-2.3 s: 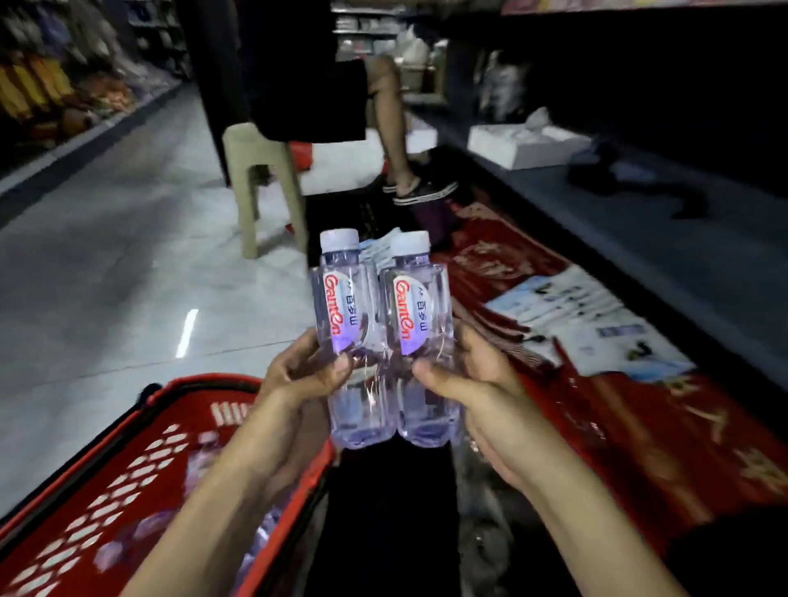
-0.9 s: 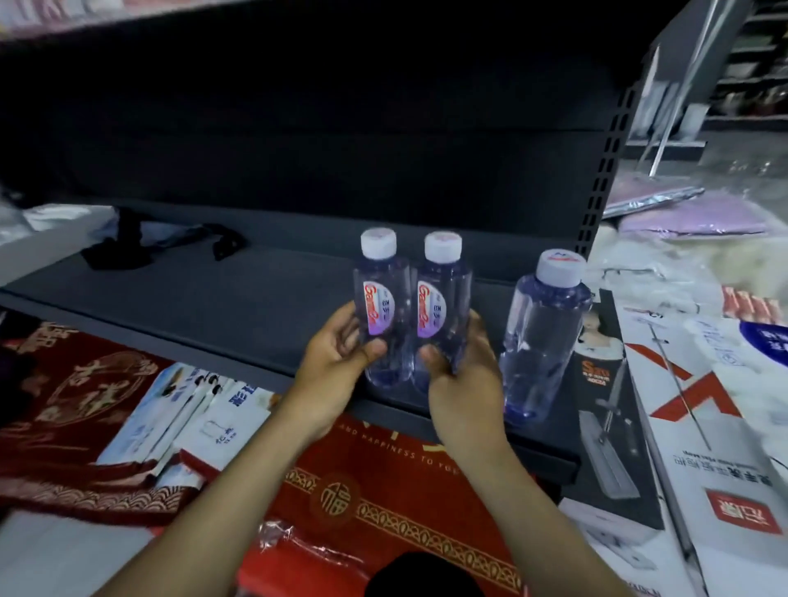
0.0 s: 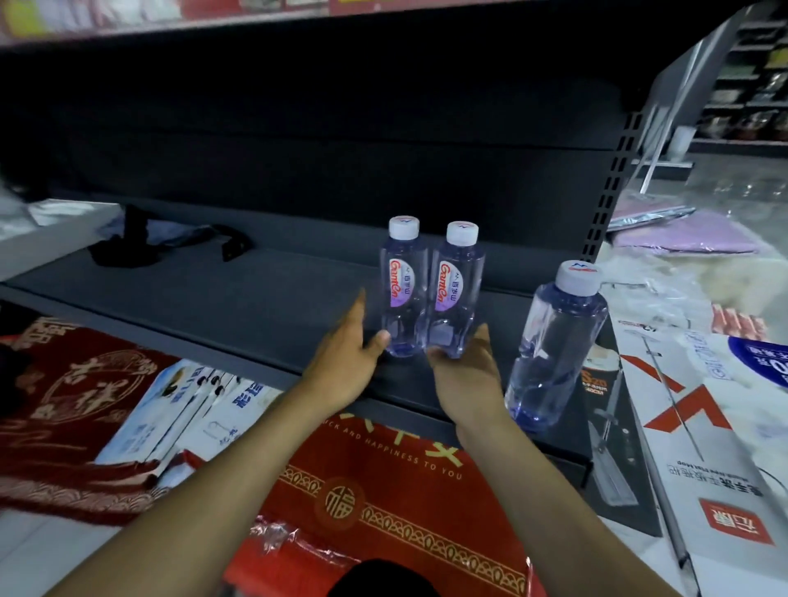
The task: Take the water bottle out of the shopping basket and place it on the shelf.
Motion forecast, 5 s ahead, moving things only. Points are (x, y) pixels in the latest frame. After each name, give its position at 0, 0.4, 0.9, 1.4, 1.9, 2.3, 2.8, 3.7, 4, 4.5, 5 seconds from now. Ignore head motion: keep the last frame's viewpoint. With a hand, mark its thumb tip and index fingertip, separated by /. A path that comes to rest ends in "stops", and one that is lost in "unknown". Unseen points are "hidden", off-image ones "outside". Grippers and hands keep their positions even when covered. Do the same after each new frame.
clear Ganten water bottle: hidden hidden hidden hidden hidden hidden hidden hidden outside (374, 337) (405, 313)
clear Ganten water bottle: hidden hidden hidden hidden hidden hidden hidden hidden outside (440, 343) (461, 322)
left hand: (389, 329)/(365, 285) (156, 529)/(136, 443) unknown
right hand: (432, 349)/(462, 322) (234, 499)/(227, 436) unknown

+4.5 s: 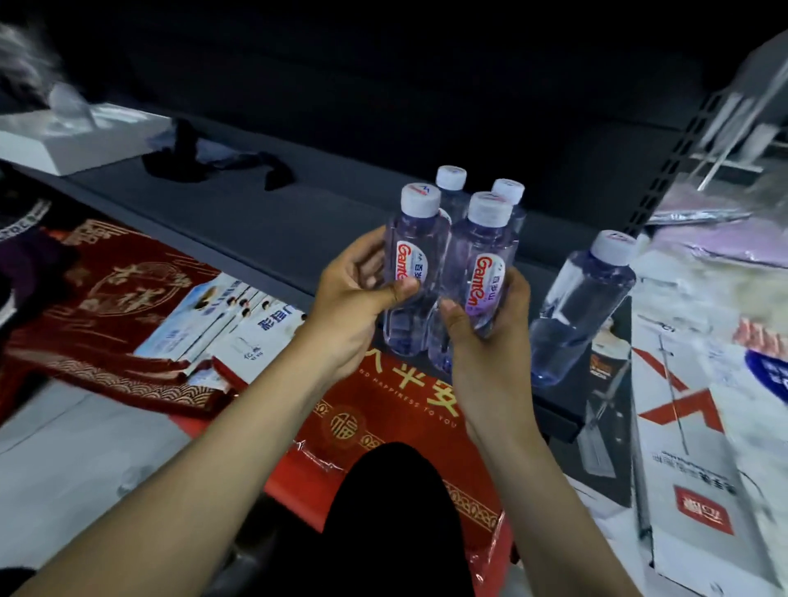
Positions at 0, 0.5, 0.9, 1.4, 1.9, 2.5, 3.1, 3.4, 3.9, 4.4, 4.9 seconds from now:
clear Ganten water bottle: (412, 271) (439, 260) (436, 245) stops
clear Ganten water bottle: (474, 283) (491, 278) (482, 257) stops
left hand: (412, 295)/(404, 240) (437, 309)/(427, 247) (422, 298)/(429, 247) (342, 329)/(336, 272) outside unknown
right hand: (444, 298)/(482, 257) (458, 312)/(501, 262) (459, 296)/(495, 245) (390, 370)/(418, 293) outside unknown

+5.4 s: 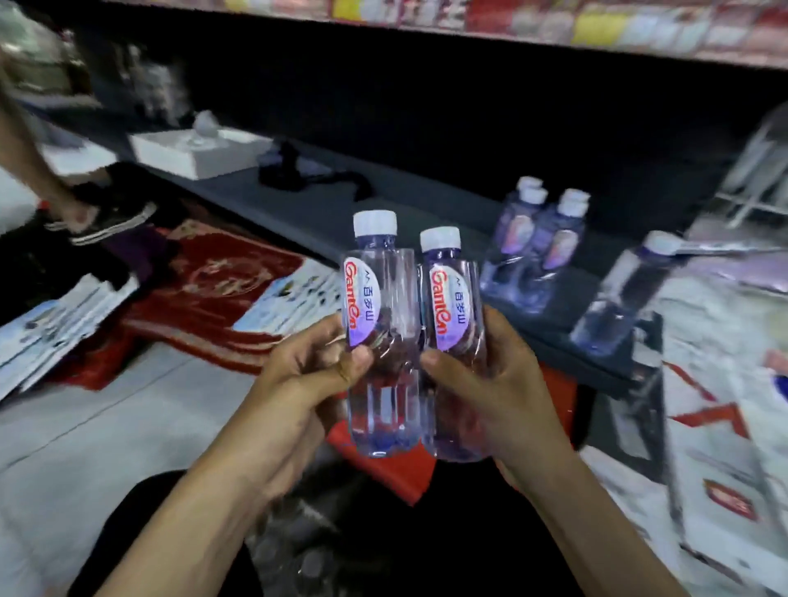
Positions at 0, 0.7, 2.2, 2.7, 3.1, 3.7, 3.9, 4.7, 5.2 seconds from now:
clear Ganten water bottle: (380, 335) (598, 294) (588, 274) stops
clear Ganten water bottle: (452, 345) (675, 324) (637, 286) stops
left hand: (387, 373)/(392, 330) (614, 320)/(591, 283) (579, 314)/(564, 272) (479, 322)/(475, 289) (208, 384)/(202, 353) outside outside outside outside
right hand: (421, 360)/(436, 309) (649, 340)/(698, 309) (598, 321)/(652, 285) (544, 353)/(566, 310) (285, 369)/(288, 336) outside outside outside outside

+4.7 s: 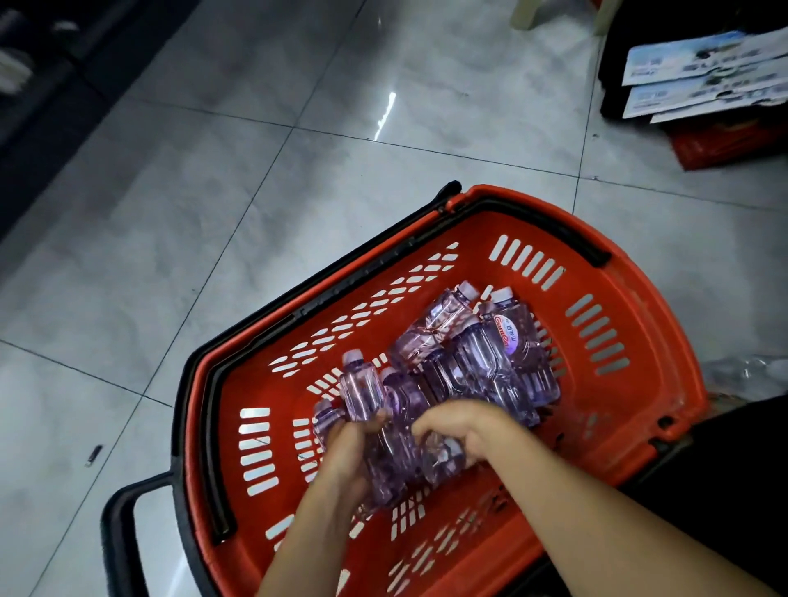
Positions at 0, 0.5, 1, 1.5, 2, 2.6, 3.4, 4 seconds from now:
clear Ganten water bottle: (366, 400) (441, 368) outside hidden hidden hidden hidden hidden
clear Ganten water bottle: (419, 422) (502, 334) outside hidden hidden hidden hidden hidden
left hand: (391, 419)/(389, 416) (476, 403)/(449, 376) outside unknown
right hand: (412, 445)/(413, 443) (492, 399)/(491, 391) outside unknown

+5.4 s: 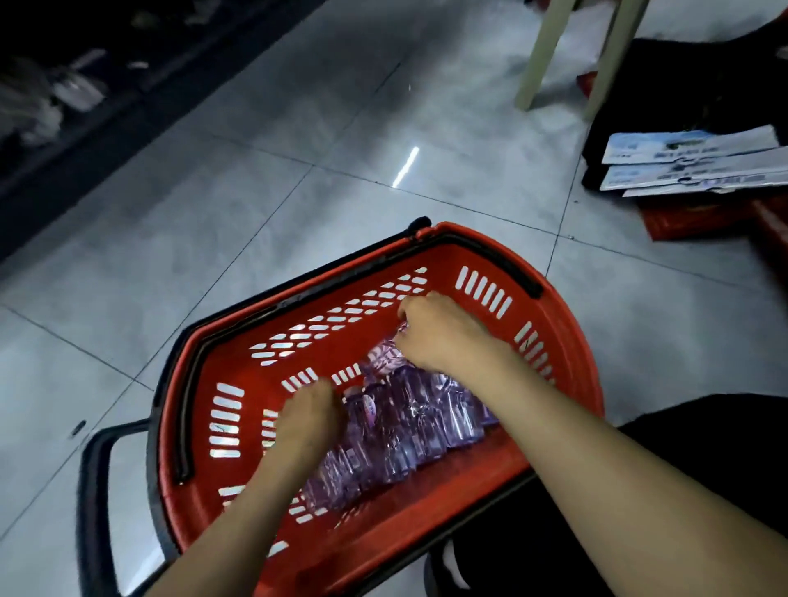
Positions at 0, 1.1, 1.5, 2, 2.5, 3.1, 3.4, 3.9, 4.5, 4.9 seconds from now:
clear Ganten water bottle: hidden (381, 414) (395, 411) (418, 325) outside hidden hidden hidden hidden hidden
clear Ganten water bottle: hidden (418, 407) (424, 389) (474, 311) outside hidden hidden hidden hidden hidden
left hand: (337, 405)/(330, 396) (398, 431)/(392, 429) (395, 435)/(399, 410) (423, 356)/(425, 307) outside unknown
right hand: (403, 336)/(405, 322) (419, 435)/(432, 401) (400, 418)/(408, 416) (457, 344)/(455, 302) outside unknown

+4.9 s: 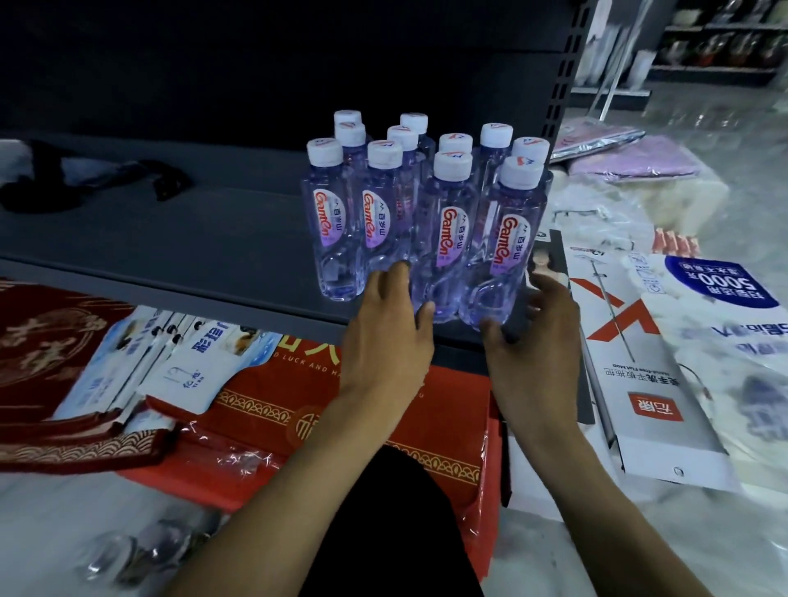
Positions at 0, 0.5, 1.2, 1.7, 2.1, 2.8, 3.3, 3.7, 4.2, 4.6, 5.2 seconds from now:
clear Ganten water bottle: hidden hidden hidden hidden outside outside hidden hidden outside (66, 242) (200, 212)
clear Ganten water bottle: hidden hidden hidden hidden outside outside hidden hidden outside (117, 229) (247, 211)
left hand: (435, 300)/(412, 262) outside unknown
right hand: (483, 319)/(527, 276) (129, 465)/(103, 424) unknown

